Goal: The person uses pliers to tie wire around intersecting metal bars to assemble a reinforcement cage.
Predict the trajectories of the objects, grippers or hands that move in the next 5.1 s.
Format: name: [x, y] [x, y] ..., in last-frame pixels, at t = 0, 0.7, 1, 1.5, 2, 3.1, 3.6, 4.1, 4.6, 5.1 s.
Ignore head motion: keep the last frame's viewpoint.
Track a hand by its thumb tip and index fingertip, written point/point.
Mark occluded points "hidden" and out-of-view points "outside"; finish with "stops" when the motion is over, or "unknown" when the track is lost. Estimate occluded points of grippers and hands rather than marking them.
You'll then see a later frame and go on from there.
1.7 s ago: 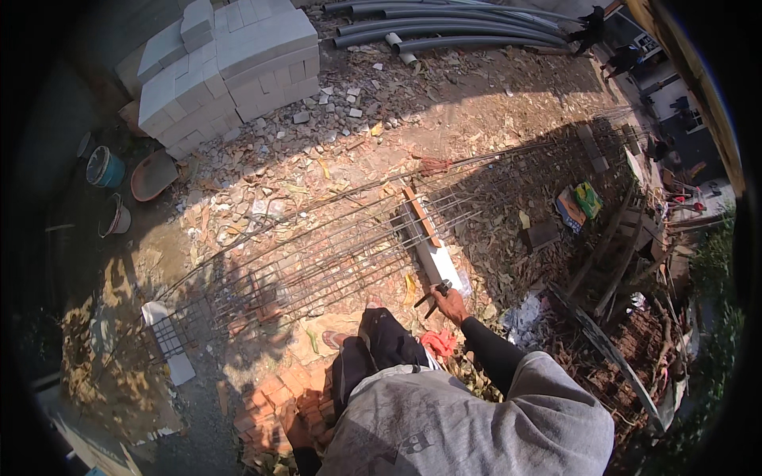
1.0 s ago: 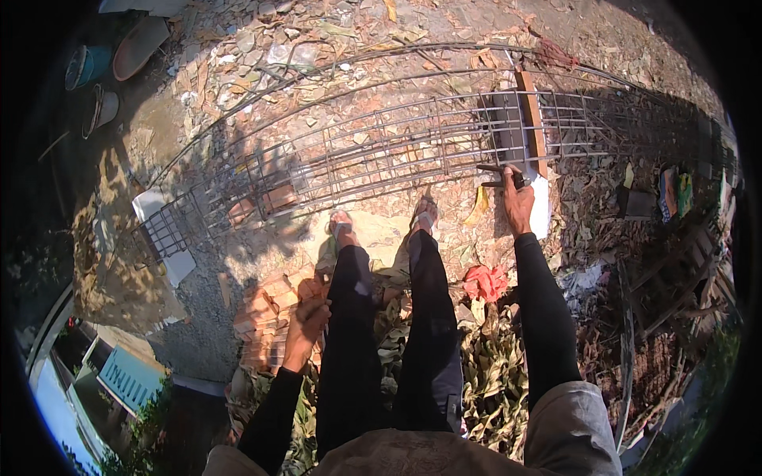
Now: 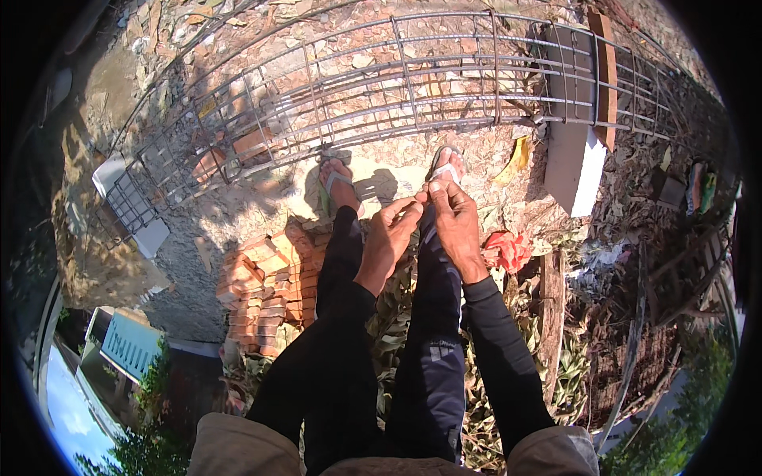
thin tie wire: [425, 190] [409, 244] [460, 167] [419, 133] [421, 135] [417, 115] [414, 121] [419, 131] stops
left hand: [411, 203]/[416, 196] [403, 239]/[401, 248] [413, 148]/[398, 127] [419, 135]/[419, 122] [423, 132]/[417, 126] [415, 133]/[414, 127] [412, 132]/[411, 131] [414, 131]/[409, 126] stops
right hand: [436, 187]/[426, 192] [422, 244]/[414, 242] [463, 169]/[457, 173] [423, 123]/[420, 130] [451, 137]/[437, 145] [424, 113]/[429, 105] [417, 124]/[430, 119] [429, 136]/[424, 136] [425, 139]/[422, 150] [425, 135]/[424, 138]

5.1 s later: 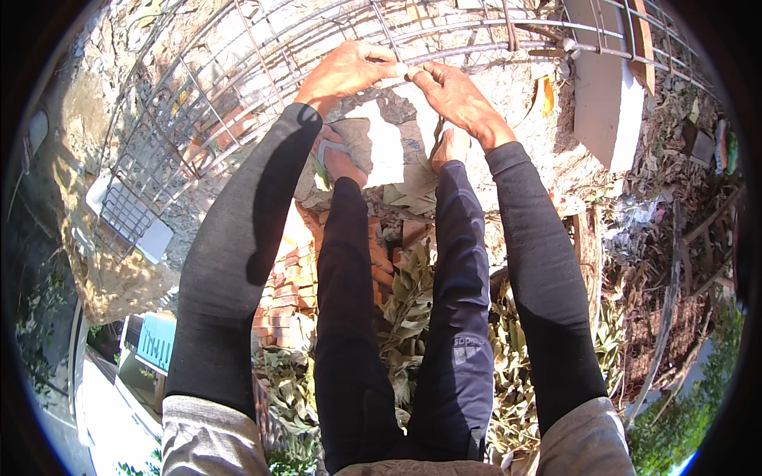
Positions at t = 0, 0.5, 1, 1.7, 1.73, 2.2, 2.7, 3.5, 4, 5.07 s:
metal pliers (tying nippers): [549, 40] [549, 40] [549, 40] [549, 40] [549, 40] [549, 40] [549, 40] [549, 40] [549, 40] [440, 164]
thin tie wire: [405, 73] [410, 69] [381, 80] [401, 78] [399, 78] [367, 64] [402, 75] [399, 75] [384, 72] [388, 69]
right hand: [414, 76]/[415, 81] [421, 93]/[417, 84] [364, 107]/[368, 95] [379, 107]/[387, 94] [384, 109]/[390, 97] [373, 49]/[388, 45] [410, 73]/[416, 72] [419, 80]/[414, 80] [542, 60]/[569, 57] [435, 188]/[438, 158]

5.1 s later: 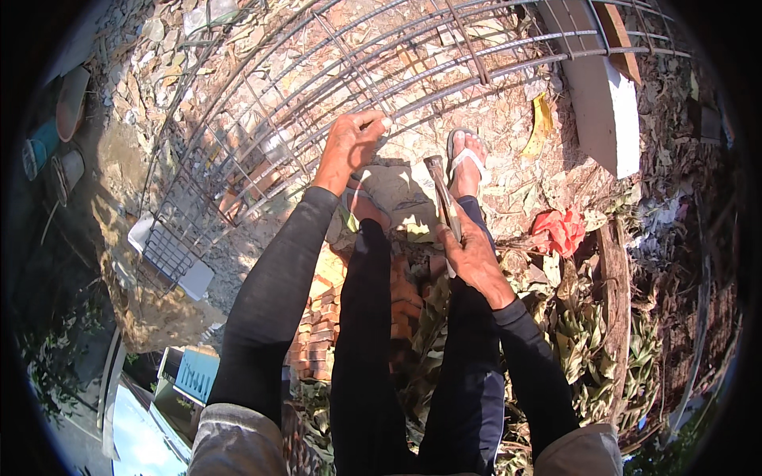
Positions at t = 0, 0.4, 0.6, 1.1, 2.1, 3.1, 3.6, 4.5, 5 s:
metal pliers (tying nippers): [445, 202] [427, 167] [428, 157] [429, 154] [429, 154] [428, 175] [436, 165] [433, 156] [425, 165]
right hand: [443, 225]/[445, 197] [441, 193]/[425, 177] [439, 184]/[424, 167] [436, 176]/[434, 162] [439, 176]/[458, 155] [434, 181]/[420, 189] [444, 169]/[436, 171] [431, 181]/[446, 172] [426, 202]/[424, 190]

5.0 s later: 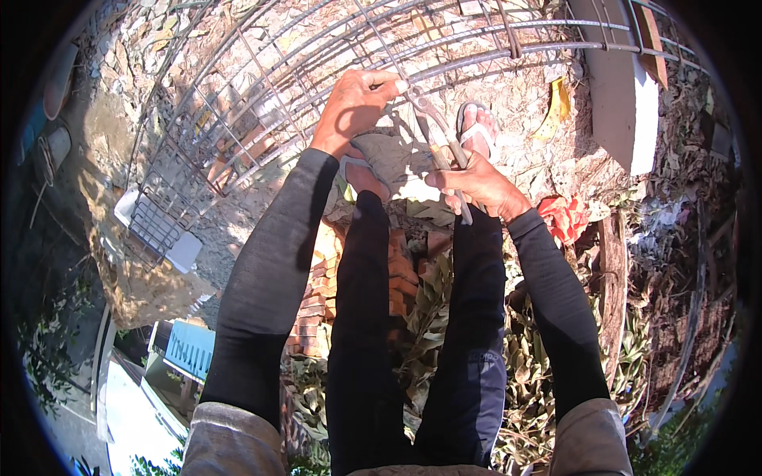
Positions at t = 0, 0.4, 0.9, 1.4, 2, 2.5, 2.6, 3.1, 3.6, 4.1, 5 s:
metal pliers (tying nippers): [437, 137] [443, 126] [438, 146] [439, 151] [429, 135] [422, 143] [404, 168] [401, 263] [402, 307] [456, 287] [293, 112]
thin tie wire: [405, 87] [403, 90] [402, 88] [391, 141] hidden hidden hidden hidden hidden hidden hidden
left hand: [400, 84]/[394, 79] [404, 89]/[393, 84] [401, 89]/[393, 83] [391, 151]/[390, 145] [378, 191]/[384, 190] [334, 210]/[342, 203] [319, 213]/[327, 205] [350, 255]/[367, 248] [352, 303]/[362, 310] [305, 276]/[317, 278] [342, 128]/[346, 119]
right hand: [436, 177]/[432, 163] [450, 161]/[477, 137] [433, 178]/[431, 176] [445, 166]/[433, 176] [427, 166]/[438, 158] [418, 160]/[413, 172] [397, 168]/[383, 185] [426, 301]/[433, 275] [407, 338]/[407, 305] [440, 321]/[462, 287] [299, 132]/[317, 145]

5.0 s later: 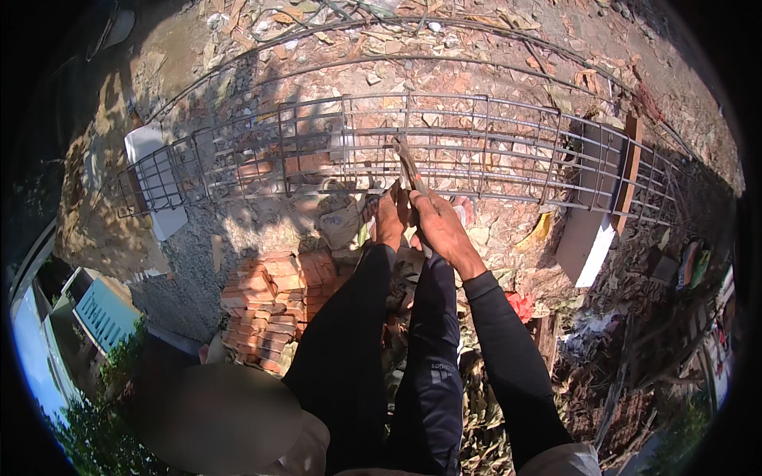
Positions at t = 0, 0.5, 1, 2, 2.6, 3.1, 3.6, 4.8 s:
metal pliers (tying nippers): [411, 173] [419, 128] [401, 131] [400, 198] [388, 212] [477, 284] [472, 391] hidden
left hand: [404, 191]/[408, 185] [414, 198]/[411, 191] [411, 202]/[409, 195] [396, 198]/[395, 185] [370, 198]/[381, 203] [346, 275]/[354, 276] [233, 305]/[240, 296] [277, 68]/[263, 66]
right hand: [415, 191]/[410, 202] [415, 135]/[408, 150] [399, 137]/[399, 148] [408, 225]/[410, 212] [388, 231]/[389, 231] [466, 305]/[472, 306] [456, 394]/[452, 403] [481, 366]/[467, 365]

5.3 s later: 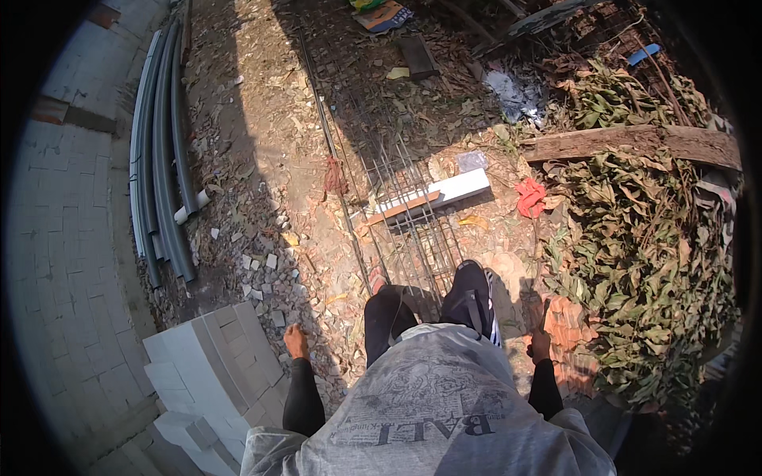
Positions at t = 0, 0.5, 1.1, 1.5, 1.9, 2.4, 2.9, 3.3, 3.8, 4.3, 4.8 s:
metal pliers (tying nippers): [544, 317] [485, 393] [409, 440] [404, 466] [439, 402] [444, 372] [442, 369] [442, 369] [442, 369] [442, 369] hidden
thin tie wire: hidden hidden hidden [353, 334] [355, 324] [400, 345] [397, 345] [415, 337] [421, 333] [423, 342] [430, 332]
left hand: [294, 324]/[300, 324] [292, 307]/[297, 305] [323, 290]/[327, 292] [352, 333]/[353, 331] [354, 322]/[353, 322] [396, 349]/[393, 348] [394, 351]/[390, 352] [426, 335]/[429, 330] [428, 337]/[425, 335] stops
right hand: [533, 329]/[534, 335] [479, 395]/[475, 402] [395, 435]/[390, 434] [402, 457]/[401, 453] [436, 397]/[438, 396] [436, 368]/[437, 372] [397, 350]/[392, 347] [416, 344]/[412, 340] [419, 329]/[421, 331] [417, 351]/[417, 349] [434, 335]/[435, 335]

